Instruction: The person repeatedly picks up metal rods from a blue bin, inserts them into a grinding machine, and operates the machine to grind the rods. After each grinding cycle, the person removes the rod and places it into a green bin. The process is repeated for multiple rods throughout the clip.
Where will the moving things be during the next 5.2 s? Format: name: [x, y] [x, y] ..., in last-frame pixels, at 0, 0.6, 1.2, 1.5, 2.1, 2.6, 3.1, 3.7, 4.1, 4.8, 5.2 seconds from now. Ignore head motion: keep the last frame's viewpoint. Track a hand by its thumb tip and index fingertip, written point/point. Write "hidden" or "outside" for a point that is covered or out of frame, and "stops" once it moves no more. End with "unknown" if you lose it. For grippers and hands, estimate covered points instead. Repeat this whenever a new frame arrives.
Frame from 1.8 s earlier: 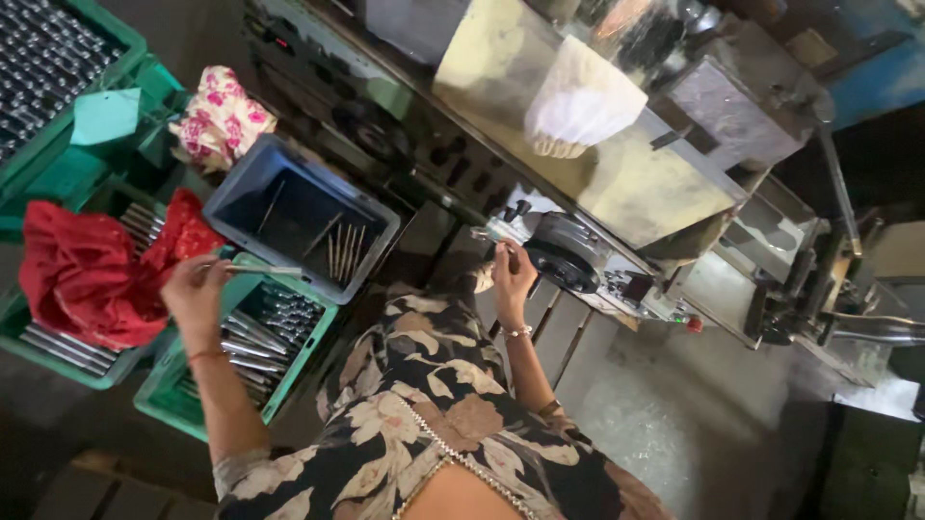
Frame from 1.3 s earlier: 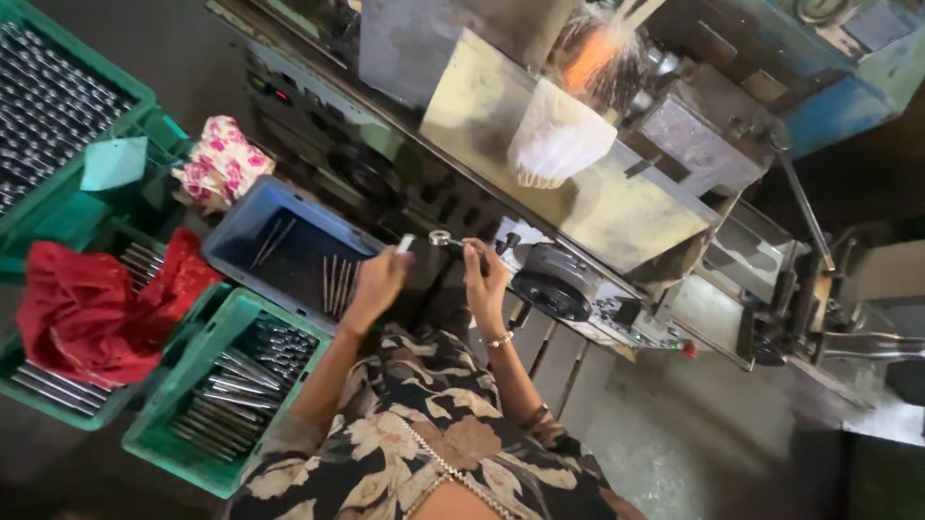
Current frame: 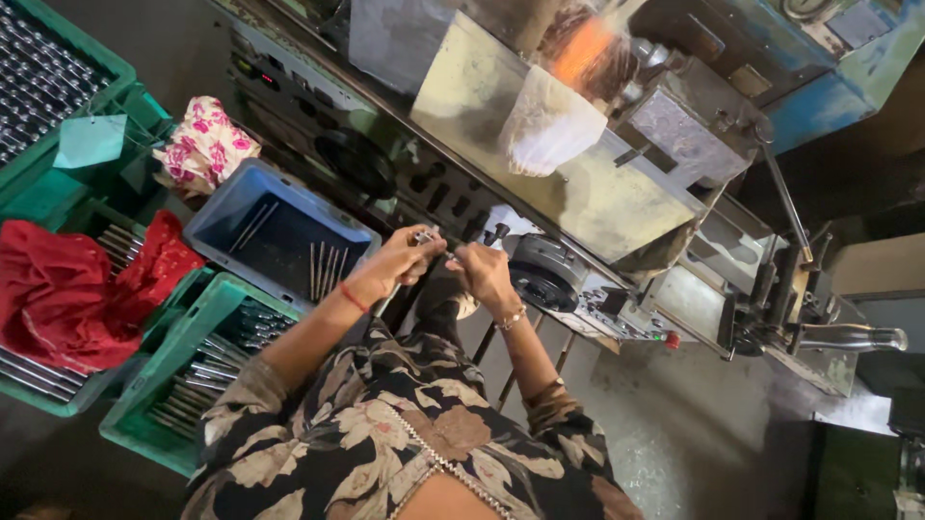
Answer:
steel rod: [403, 277] [420, 266] [414, 275] [421, 284] [385, 303] [335, 218] [609, 66] [612, 52] [606, 49] [615, 32] [632, 28]
ring-shaped metal driving clamp with screw: [431, 240] [441, 246] [441, 242] [441, 254] [413, 266] [318, 176] [631, 21] hidden hidden hidden outside
long steel tailstock lever: [786, 199] [786, 199] [786, 199] [786, 199] [786, 199] [786, 199] [800, 166] [796, 174] [794, 176] [788, 177] [796, 169]
left hand: [443, 244]/[435, 244] [464, 252]/[453, 247] [456, 246]/[450, 246] [459, 257]/[449, 259] [426, 263]/[422, 264] [327, 146]/[328, 169] [672, 0]/[656, 10] outside outside outside outside
right hand: [444, 263]/[459, 255] [466, 272]/[474, 266] [457, 289]/[466, 293] [461, 296]/[460, 308] [439, 300]/[462, 311] [622, 220]/[618, 232] [841, 171]/[836, 196] [854, 175]/[835, 198] [858, 175]/[837, 202] [847, 177]/[829, 198] [867, 164]/[848, 188]

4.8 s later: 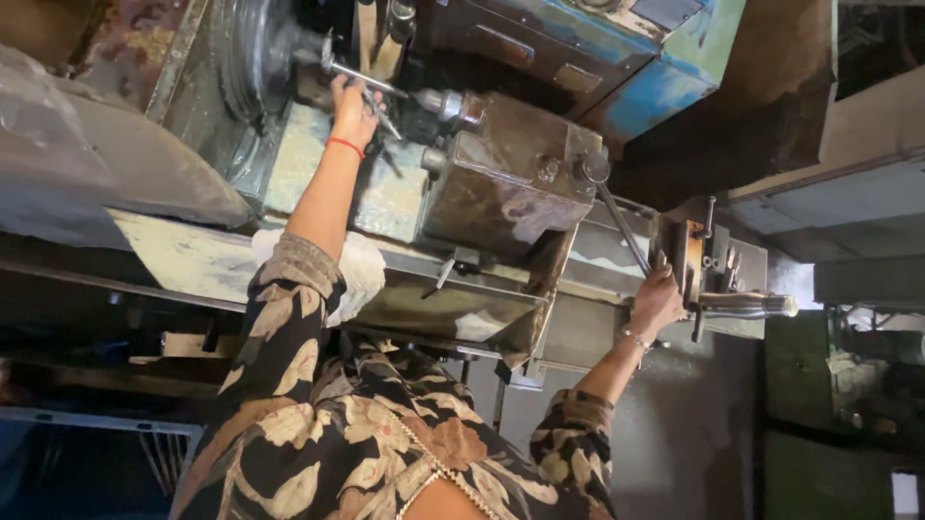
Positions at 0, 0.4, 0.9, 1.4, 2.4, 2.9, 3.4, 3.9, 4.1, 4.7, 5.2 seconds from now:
steel rod: [380, 114] [396, 107] [392, 82] [371, 81] [365, 82] [356, 102] [356, 102] hidden hidden hidden hidden
steel rod: [367, 79] [374, 83] [379, 81] [357, 82] [341, 57] [224, 259] [101, 471] outside outside outside outside
ring-shaped metal driving clamp with screw: hidden [361, 54] [356, 55] [333, 62] [322, 80] [316, 88] [316, 88] hidden hidden hidden hidden
ring-shaped metal driving clamp with screw: [328, 58] [350, 55] [341, 58] [316, 66] [290, 28] [221, 252] [97, 474] outside outside outside outside
long steel tailstock lever: [626, 231] [632, 220] [633, 219] [631, 218] [635, 249] stops
left hand: [365, 52]/[351, 42] [402, 42]/[382, 33] [395, 48]/[365, 29] [366, 44]/[329, 26] [330, 1]/[313, 11] [256, 256]/[254, 280] [116, 446]/[114, 468] outside outside outside outside
right hand: [674, 252]/[664, 267] [691, 235]/[681, 254] [691, 232]/[680, 251] [682, 233]/[670, 254] [591, 357]/[586, 370] [528, 408]/[521, 396] [166, 461]/[161, 466] outside outside outside outside

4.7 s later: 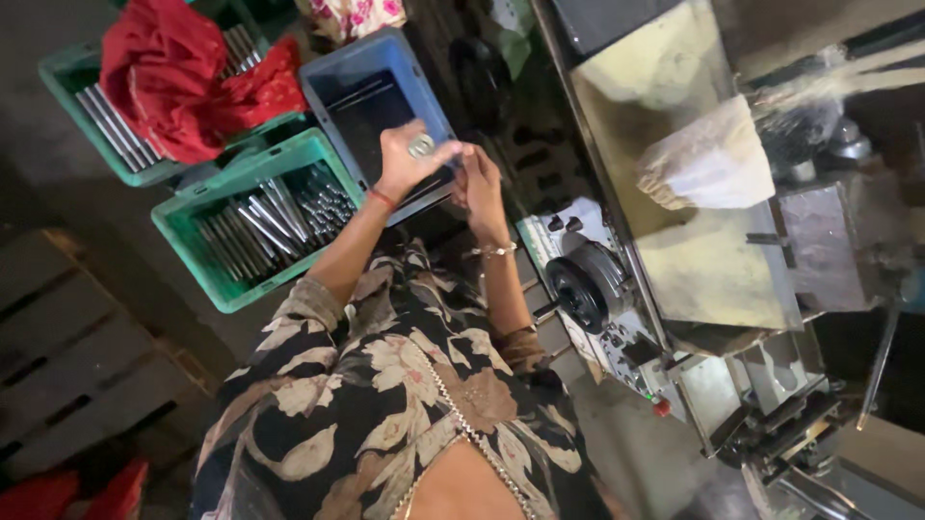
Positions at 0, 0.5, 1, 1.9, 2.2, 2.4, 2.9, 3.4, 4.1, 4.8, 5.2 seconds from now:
steel rod: [416, 149] [426, 125] [416, 180] [409, 192] [409, 192] [409, 192] [409, 192] [409, 192] hidden hidden hidden
steel rod: hidden hidden hidden hidden hidden [284, 183] [433, 161] [489, 180] [474, 229] [458, 224] [474, 225]
ring-shaped metal driving clamp with screw: [426, 146] [464, 141] [539, 141] [546, 221] [540, 226] [539, 225] [504, 185] [504, 178] [498, 221] [504, 194] [516, 190]
left hand: [461, 138]/[432, 140] [454, 100]/[440, 127] [429, 172]/[428, 169] [312, 180]/[317, 173] [306, 190]/[314, 178] [293, 135]/[288, 130] [442, 168]/[436, 181] [497, 187]/[506, 159] [502, 247]/[506, 221] [522, 204]/[507, 204] [537, 205]/[527, 200]
right hand: [467, 136]/[454, 148] [460, 130]/[462, 120] [560, 167]/[558, 158] [562, 238]/[561, 232] [558, 246]/[557, 239] [554, 243]/[553, 237] [525, 206]/[523, 196] [529, 207]/[524, 197] [526, 222]/[509, 239] [519, 220]/[531, 222] [543, 222]/[541, 217]

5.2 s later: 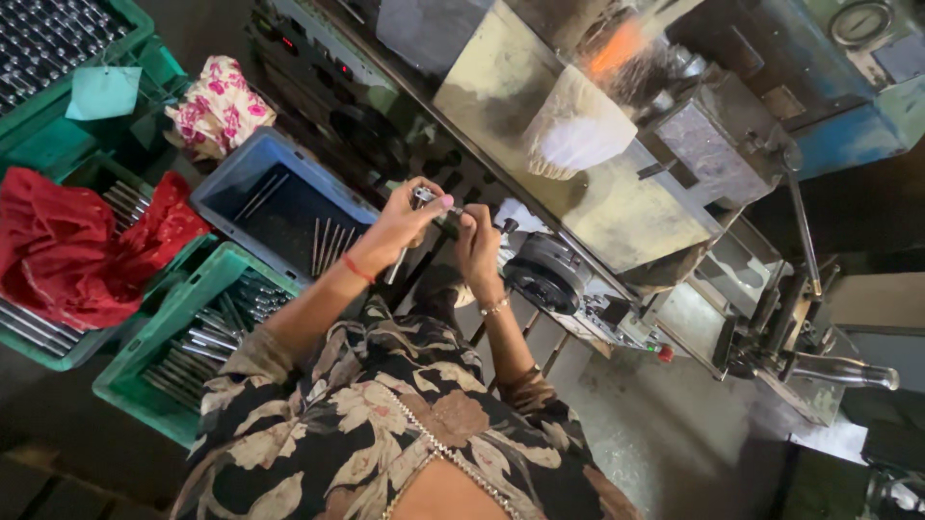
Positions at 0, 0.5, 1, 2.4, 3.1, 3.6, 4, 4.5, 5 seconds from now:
steel rod: [405, 243] [427, 240] [450, 222] [670, 131] [677, 41] [679, 34] [704, 14] outside outside
ring-shaped metal driving clamp with screw: [429, 198] [446, 212] [468, 182] [708, 105] [679, 4] outside outside outside outside
long steel tailstock lever: [804, 234] [804, 234] [804, 234] [804, 234] [815, 198] [813, 200] [817, 197] [812, 199] [816, 205]
left hand: [450, 201]/[441, 201] [474, 211]/[460, 211] [495, 187]/[484, 190] [732, 113]/[719, 117] outside outside outside outside outside
right hand: [466, 215]/[464, 213] [493, 225]/[479, 223] [517, 209]/[502, 216] [720, 140]/[699, 155] [849, 203]/[840, 236] [862, 213]/[841, 237] [875, 211]/[857, 232] [870, 213]/[848, 236] [877, 221]/[859, 237]

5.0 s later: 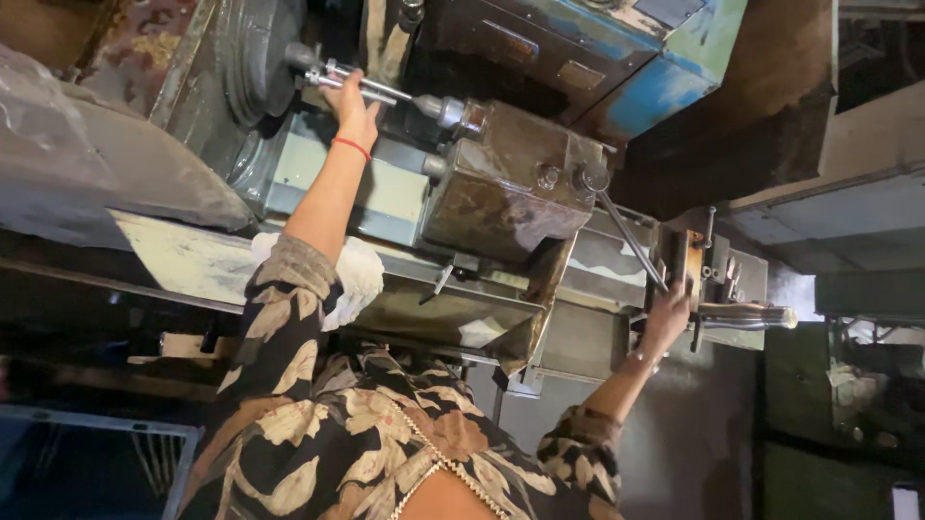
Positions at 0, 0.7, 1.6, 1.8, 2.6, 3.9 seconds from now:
steel rod: [356, 90] [247, 266] outside outside outside hidden
steel rod: [374, 85] [334, 134] hidden hidden hidden hidden
ring-shaped metal driving clamp with screw: [315, 74] [251, 256] outside outside outside [267, 504]
ring-shaped metal driving clamp with screw: [332, 68] [289, 124] hidden hidden hidden hidden
long steel tailstock lever: [632, 240] [623, 267] stops
left hand: [364, 54]/[326, 47] [285, 278]/[270, 280] outside outside outside [109, 489]/[117, 480]
right hand: [685, 267]/[680, 277] [517, 405]/[516, 388] outside outside outside [270, 487]/[269, 495]

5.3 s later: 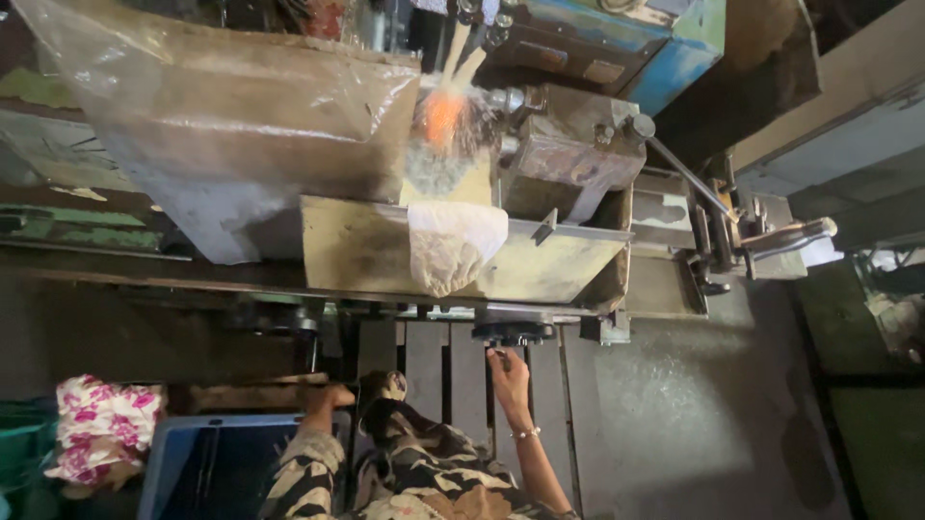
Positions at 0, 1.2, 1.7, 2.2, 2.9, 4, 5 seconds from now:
ring-shaped metal driving clamp with screw: [499, 352] [480, 363] [486, 369] [494, 373] [495, 370] [481, 347] [370, 426]
left hand: [352, 398]/[347, 399] [341, 401]/[336, 402] [341, 402]/[336, 402] [340, 390]/[335, 390] [324, 386]/[318, 375] [334, 384]/[327, 386] [365, 420]/[363, 403]
right hand: [488, 346]/[490, 348] [468, 353]/[474, 359] [477, 356]/[488, 373] [486, 365]/[488, 369] [483, 366]/[487, 369] [469, 337]/[474, 335] [416, 410]/[406, 419]

